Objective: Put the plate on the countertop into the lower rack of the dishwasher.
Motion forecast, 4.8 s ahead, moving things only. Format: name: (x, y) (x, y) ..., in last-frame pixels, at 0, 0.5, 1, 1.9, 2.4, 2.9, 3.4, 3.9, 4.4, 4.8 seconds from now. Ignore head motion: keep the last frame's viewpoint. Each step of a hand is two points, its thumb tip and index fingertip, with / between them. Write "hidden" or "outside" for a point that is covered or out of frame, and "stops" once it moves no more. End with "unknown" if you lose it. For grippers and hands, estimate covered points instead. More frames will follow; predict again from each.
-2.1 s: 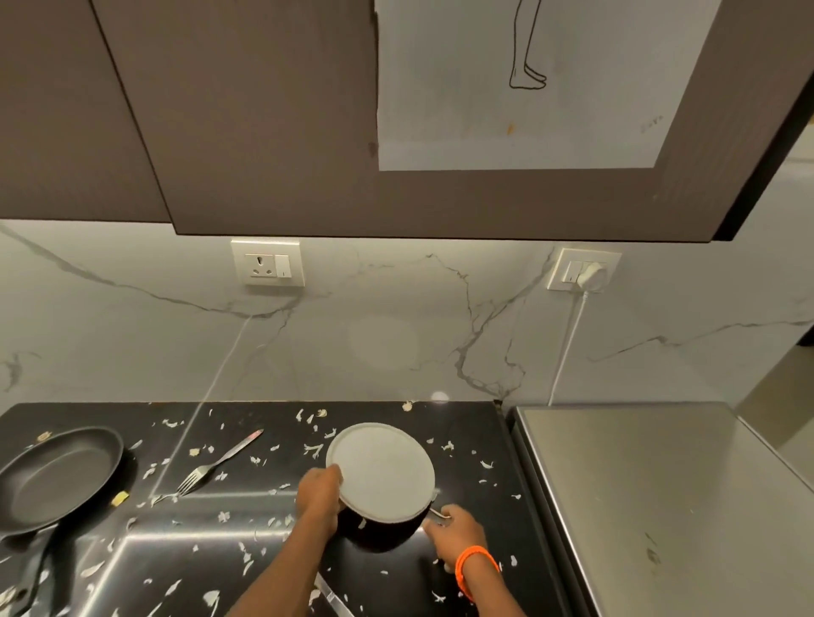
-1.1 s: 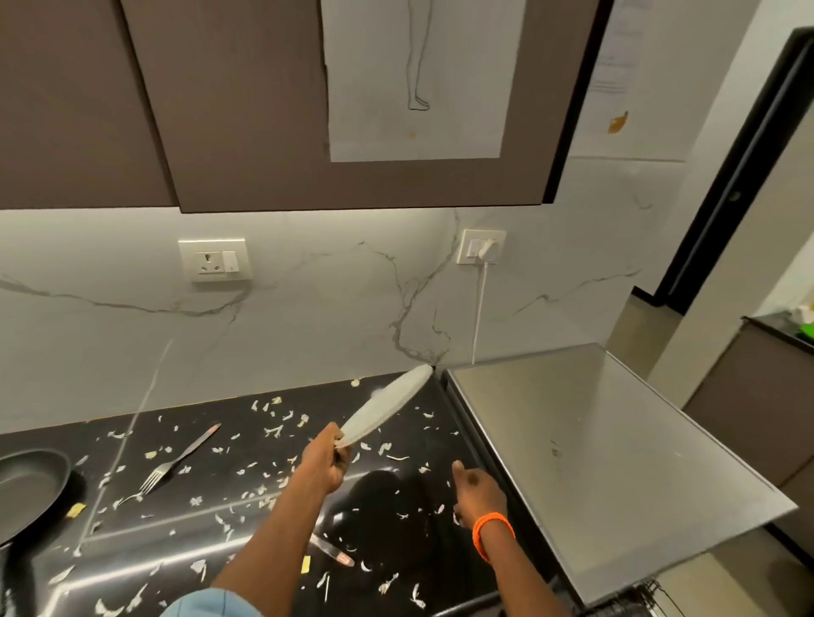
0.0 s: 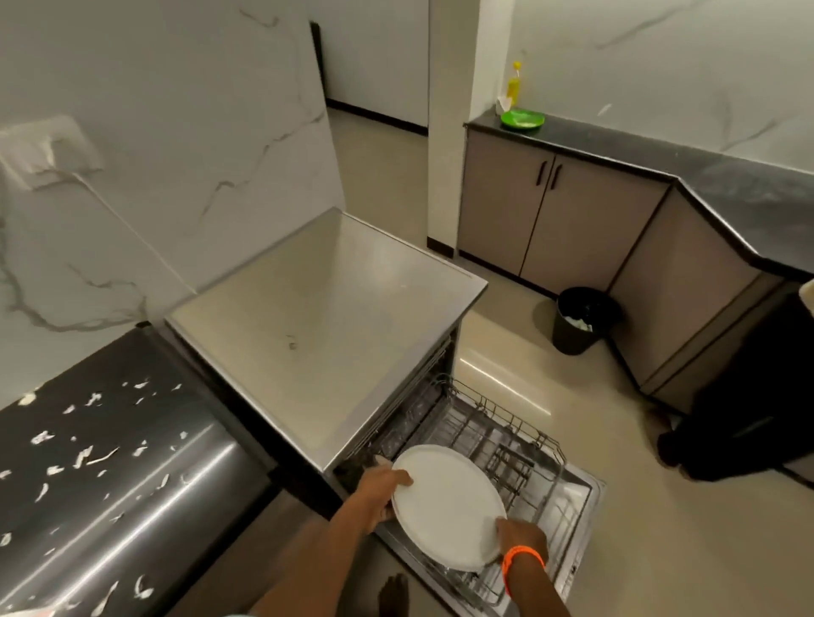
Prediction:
white plate: (448, 506) (427, 495) (410, 467) (410, 458) stops
left hand: (412, 489)/(408, 480) (394, 474)/(392, 478) (390, 462)/(382, 456) (401, 470)/(394, 458) (402, 464)/(396, 459) (391, 453)/(397, 447) (291, 488)/(293, 499) outside outside outside
right hand: (498, 523)/(494, 535) (452, 522)/(454, 529) (421, 490)/(425, 497) (418, 480)/(427, 480) (418, 477)/(427, 482) (407, 451)/(414, 451) (310, 464)/(315, 471) outside outside outside

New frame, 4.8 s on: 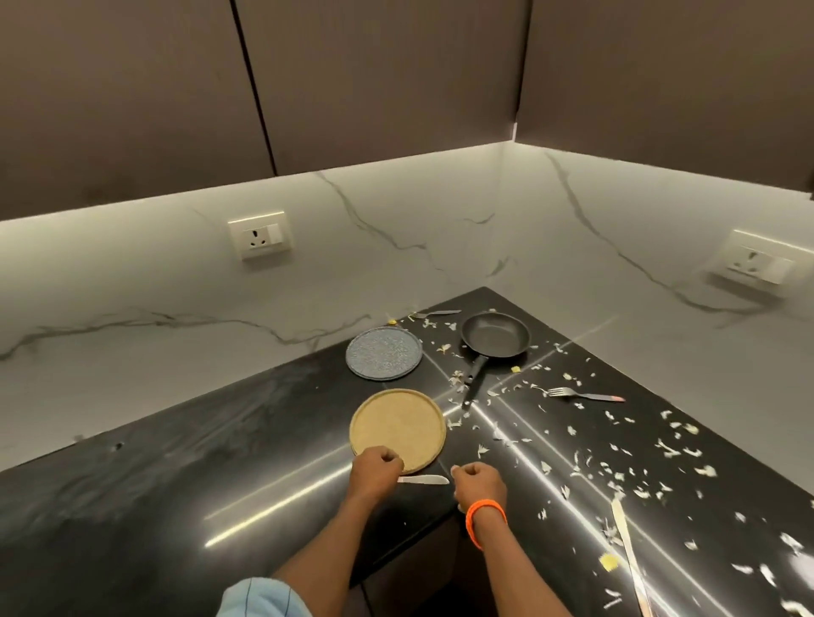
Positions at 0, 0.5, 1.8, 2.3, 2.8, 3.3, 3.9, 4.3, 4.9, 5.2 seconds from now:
tan speckled plate: (398, 430) (399, 434) (482, 431) outside outside outside outside outside outside outside
left hand: (398, 467)/(403, 471) (364, 445)/(359, 439) (438, 392)/(444, 396) (640, 591)/(640, 598) outside outside outside outside outside outside
right hand: (452, 471)/(453, 485) (429, 448)/(432, 454) (518, 432)/(512, 440) outside unknown

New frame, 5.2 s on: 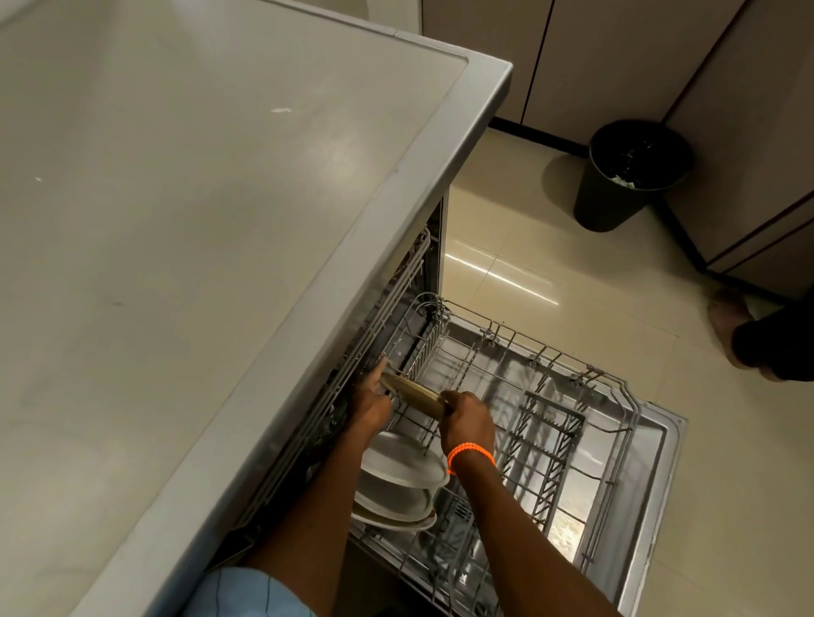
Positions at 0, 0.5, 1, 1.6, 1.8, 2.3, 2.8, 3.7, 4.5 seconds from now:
tan speckled plate: (415, 396) (426, 393) (431, 401) stops
left hand: (381, 403)/(383, 359) (393, 418)/(393, 370) (397, 503)/(401, 446) outside unknown
right hand: (451, 411)/(439, 396) (470, 413)/(461, 386) (451, 489)/(429, 456) unknown

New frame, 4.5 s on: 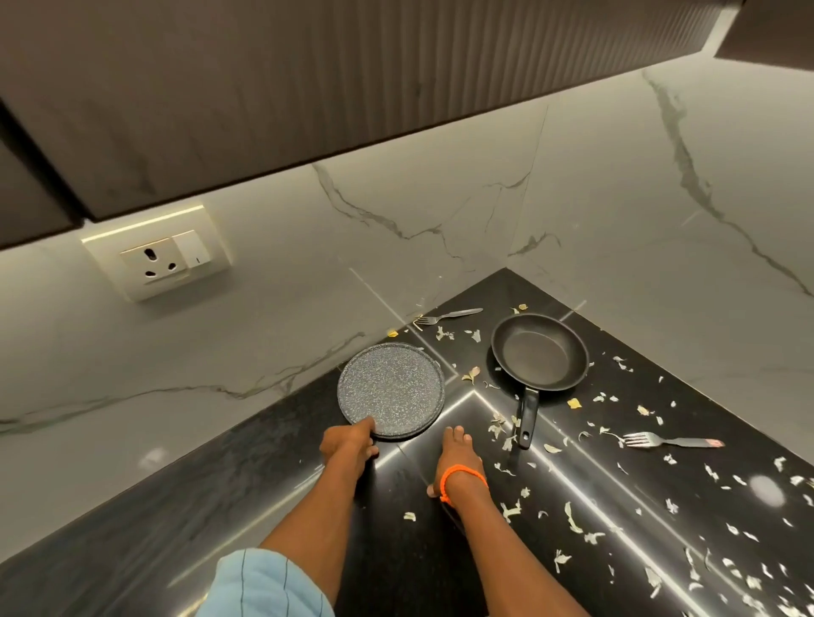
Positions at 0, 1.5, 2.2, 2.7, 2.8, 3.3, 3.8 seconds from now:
gray speckled plate: (390, 389) outside hidden hidden hidden hidden outside
left hand: (378, 427)/(374, 438) outside unknown
right hand: (434, 490)/(455, 424) outside unknown

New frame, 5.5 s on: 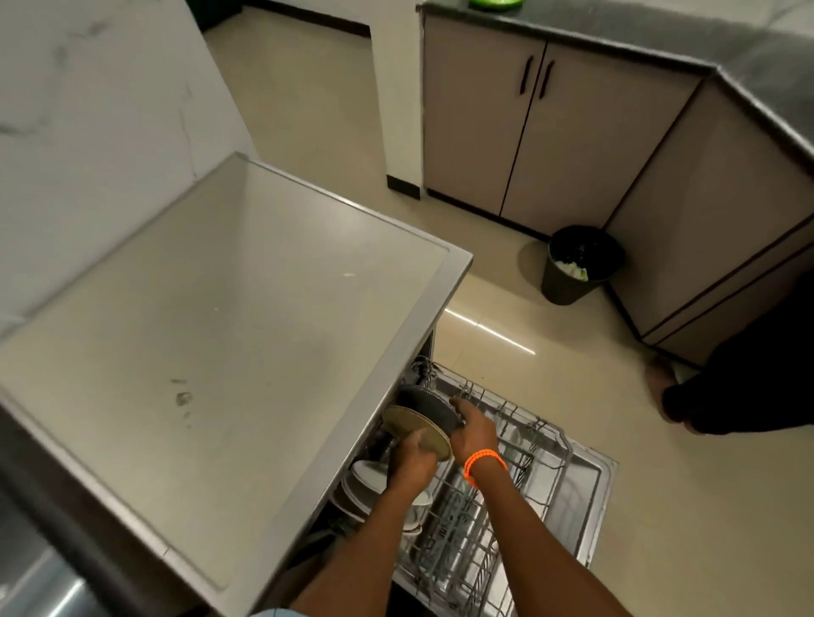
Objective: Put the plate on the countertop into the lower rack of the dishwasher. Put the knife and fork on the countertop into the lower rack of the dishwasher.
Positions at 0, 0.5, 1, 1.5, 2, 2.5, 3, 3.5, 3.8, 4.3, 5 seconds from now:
left hand: (434, 453)/(427, 433) (371, 500)/(371, 472) outside outside unknown
right hand: (457, 431)/(448, 408) (419, 470)/(398, 436) outside outside outside unknown

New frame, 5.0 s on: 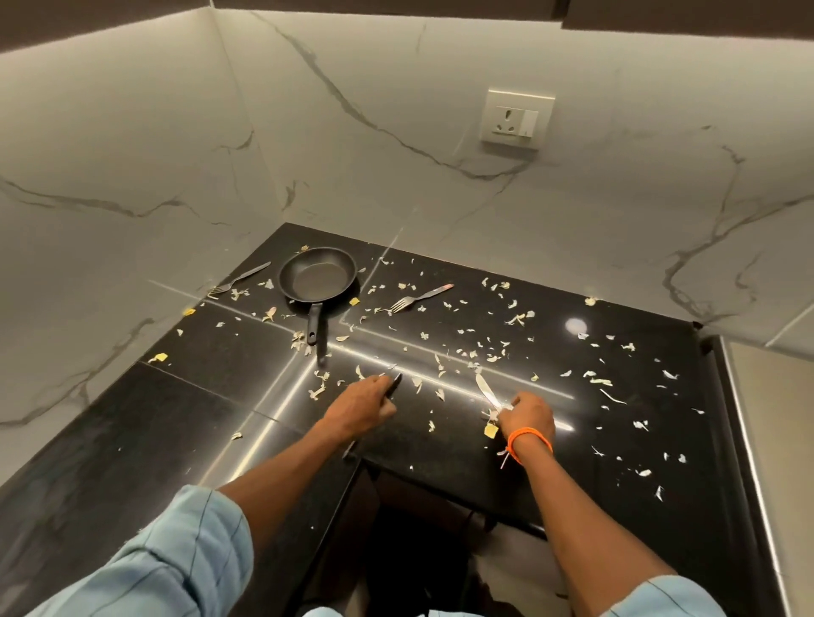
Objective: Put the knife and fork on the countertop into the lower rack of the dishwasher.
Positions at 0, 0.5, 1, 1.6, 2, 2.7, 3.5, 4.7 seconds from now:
table knife with pink-tipped handle: (374, 415) (446, 412) (468, 419) (466, 428) (576, 497) outside outside outside
table knife with pink-tipped handle: (497, 402) (494, 401) (495, 408) (535, 438) (667, 580) outside outside hidden
left hand: (387, 403)/(384, 400) (453, 387)/(449, 394) (464, 388)/(468, 400) (485, 426)/(488, 418) (581, 484)/(588, 501) outside outside outside
right hand: (504, 415)/(506, 414) (514, 415)/(512, 411) (517, 426)/(516, 422) (547, 470)/(546, 459) (647, 612)/outside outside outside outside

